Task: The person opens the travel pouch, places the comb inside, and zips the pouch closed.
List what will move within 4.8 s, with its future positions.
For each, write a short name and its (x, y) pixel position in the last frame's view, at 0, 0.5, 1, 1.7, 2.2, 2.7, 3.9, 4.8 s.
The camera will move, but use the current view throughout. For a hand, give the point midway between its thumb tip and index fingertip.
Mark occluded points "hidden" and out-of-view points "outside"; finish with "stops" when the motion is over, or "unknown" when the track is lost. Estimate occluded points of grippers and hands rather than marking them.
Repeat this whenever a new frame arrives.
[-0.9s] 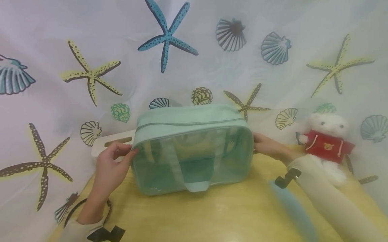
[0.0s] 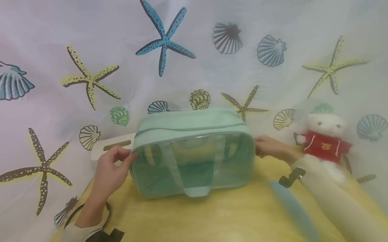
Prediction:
right hand: (236, 144) (243, 142) (245, 135) (243, 128) (239, 126) (233, 124) (215, 122) (200, 122)

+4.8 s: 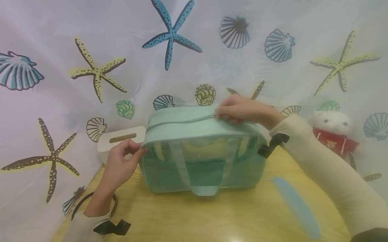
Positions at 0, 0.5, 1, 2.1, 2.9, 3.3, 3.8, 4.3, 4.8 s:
right hand: (206, 117) (199, 118) (190, 117) (177, 119) (169, 121) (162, 121) (156, 123) (153, 123) (150, 124)

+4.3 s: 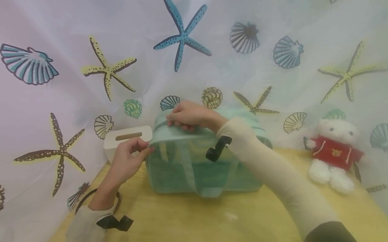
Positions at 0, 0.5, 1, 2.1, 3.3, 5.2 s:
left hand: (147, 147) (148, 146) (149, 145) (173, 124) (182, 124) (181, 127)
right hand: (162, 123) (158, 123) (152, 127) (182, 128) (215, 127) unknown

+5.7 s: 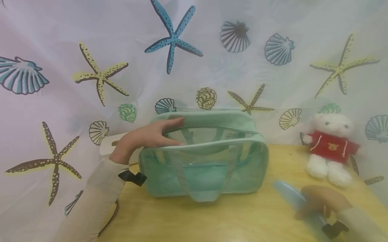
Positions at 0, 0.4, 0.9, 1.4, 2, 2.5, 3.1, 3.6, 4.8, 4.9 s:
light blue comb: hidden hidden (311, 195) (315, 174) (253, 120) (222, 117) (210, 127) (205, 133) (201, 138) (201, 138)

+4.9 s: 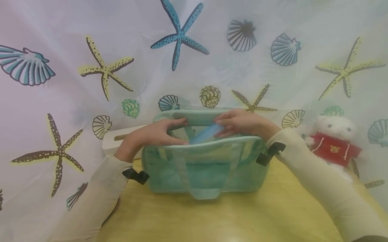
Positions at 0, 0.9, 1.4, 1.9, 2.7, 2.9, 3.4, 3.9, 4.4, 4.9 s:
light blue comb: (205, 136) (205, 141) (205, 144) (209, 156) (209, 168) stops
right hand: (205, 123) (205, 126) (205, 127) (205, 130) (198, 130) (185, 130) (161, 130) (158, 132) (158, 131) (157, 127)

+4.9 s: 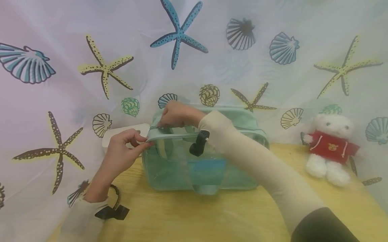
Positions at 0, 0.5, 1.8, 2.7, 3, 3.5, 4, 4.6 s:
right hand: (157, 126) (160, 125) (171, 120) (186, 120) (194, 120) (203, 120) (213, 119) (221, 119)

